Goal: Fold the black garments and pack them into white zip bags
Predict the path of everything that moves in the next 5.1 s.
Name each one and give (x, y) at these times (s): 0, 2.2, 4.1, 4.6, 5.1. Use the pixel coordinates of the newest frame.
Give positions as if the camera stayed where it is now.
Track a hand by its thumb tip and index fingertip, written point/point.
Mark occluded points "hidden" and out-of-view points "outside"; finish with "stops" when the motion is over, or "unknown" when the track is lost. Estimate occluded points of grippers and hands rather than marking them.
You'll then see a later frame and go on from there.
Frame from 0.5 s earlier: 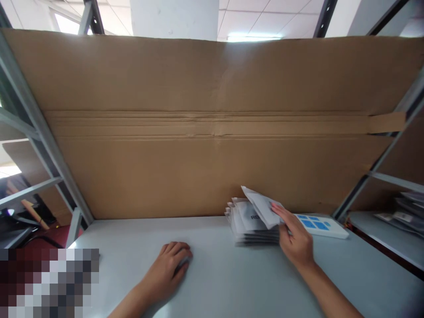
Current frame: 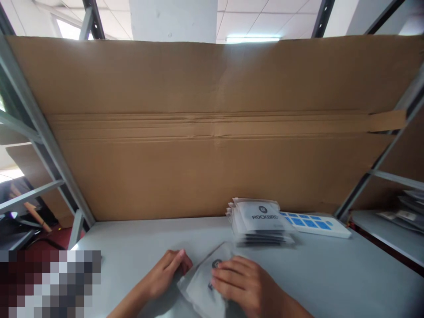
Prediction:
white ROCKBROS zip bag: (207, 284) (214, 301) (217, 298) (210, 296) (174, 250)
right hand: (225, 293)/(212, 288) (221, 312)/(227, 313) unknown

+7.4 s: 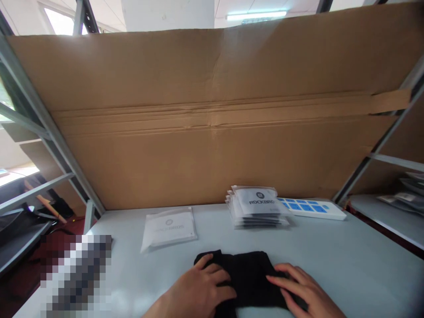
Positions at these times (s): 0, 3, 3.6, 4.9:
black garment: (242, 279) (237, 296) (230, 284) (224, 278)
left hand: (221, 301)/(240, 299) (197, 302)/(210, 298) (205, 259)/(214, 252) (166, 251)/(172, 257)
right hand: (283, 291)/(265, 281) (282, 287)/(279, 291) (256, 235)/(253, 237) (255, 251)/(246, 242)

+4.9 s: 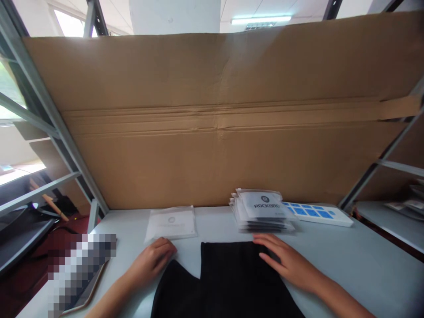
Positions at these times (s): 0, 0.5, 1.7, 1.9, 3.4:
black garment: (229, 283) (229, 283) (231, 286) (231, 293) (234, 294)
left hand: (171, 252)/(177, 258) (171, 251)/(176, 258) (203, 240)/(206, 240) (202, 256)/(208, 258) (170, 286)/(172, 290)
right hand: (260, 255)/(251, 245) (262, 250)/(255, 246) (272, 243)/(268, 244) (283, 263)/(279, 264) (299, 297)/(293, 292)

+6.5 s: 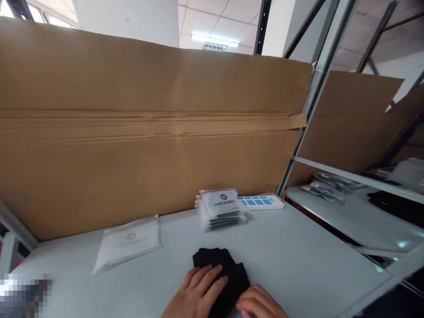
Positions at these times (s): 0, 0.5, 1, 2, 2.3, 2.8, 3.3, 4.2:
white ROCKBROS zip bag: (129, 244) (129, 244) (129, 244) (131, 245) (153, 267) (162, 307) (167, 301) (180, 316)
black garment: (222, 276) (218, 280) (218, 275) (221, 281) (227, 278) (228, 278) (228, 278) (214, 263)
left hand: outside/(231, 279) outside/(236, 297) outside/(237, 294) (153, 275)/(159, 256) outside (170, 276)/(182, 261) (173, 272)/(184, 269) (184, 290)/(187, 300)

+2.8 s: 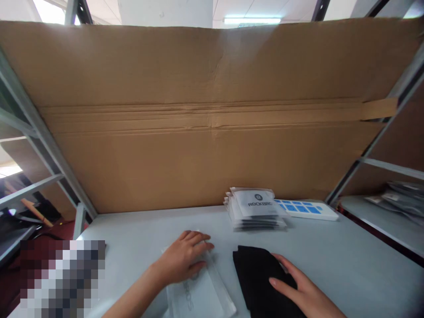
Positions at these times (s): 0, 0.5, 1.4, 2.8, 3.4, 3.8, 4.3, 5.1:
white ROCKBROS zip bag: (197, 292) (202, 288) (217, 306) (195, 286) (188, 288) (188, 289) (187, 291) (194, 287)
black garment: (263, 281) (263, 281) (247, 262) (223, 273) (223, 274) (222, 278) hidden hidden
left hand: (203, 264)/(214, 253) (205, 261)/(215, 261) (218, 281)/(221, 292) (205, 245)/(200, 255) (205, 244)/(200, 253) (203, 246)/(200, 265) (205, 248)/(206, 265) (199, 236)/(197, 253)
right hand: (271, 276)/(266, 257) (273, 277)/(268, 261) (254, 255)/(253, 242) (233, 298)/(209, 262) (224, 293)/(209, 269) (215, 282)/(209, 267) (189, 307)/(187, 305) (212, 273)/(211, 278)

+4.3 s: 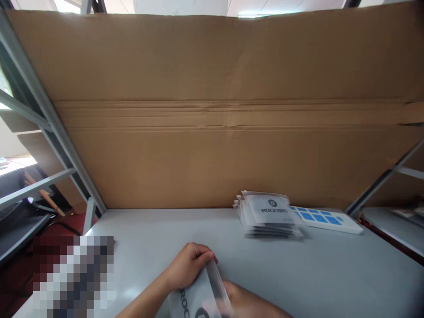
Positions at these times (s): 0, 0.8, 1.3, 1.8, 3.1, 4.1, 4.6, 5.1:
white ROCKBROS zip bag: (199, 299) (205, 294) (209, 292) (216, 290) (226, 287) (231, 279) (210, 260) (189, 227)
left hand: (217, 253)/(216, 271) (210, 240)/(207, 257) (206, 234)/(205, 248) (196, 243)/(202, 240) (226, 266)/(223, 269) (210, 258)/(203, 264) (193, 231)/(189, 241) (182, 224)/(184, 220)
right hand: (200, 316)/(197, 311) (226, 282)/(223, 286) outside (243, 269)/(238, 254) (248, 258)/(252, 252) (251, 250)/(251, 244) (247, 255)/(246, 250) (245, 267)/(241, 260)

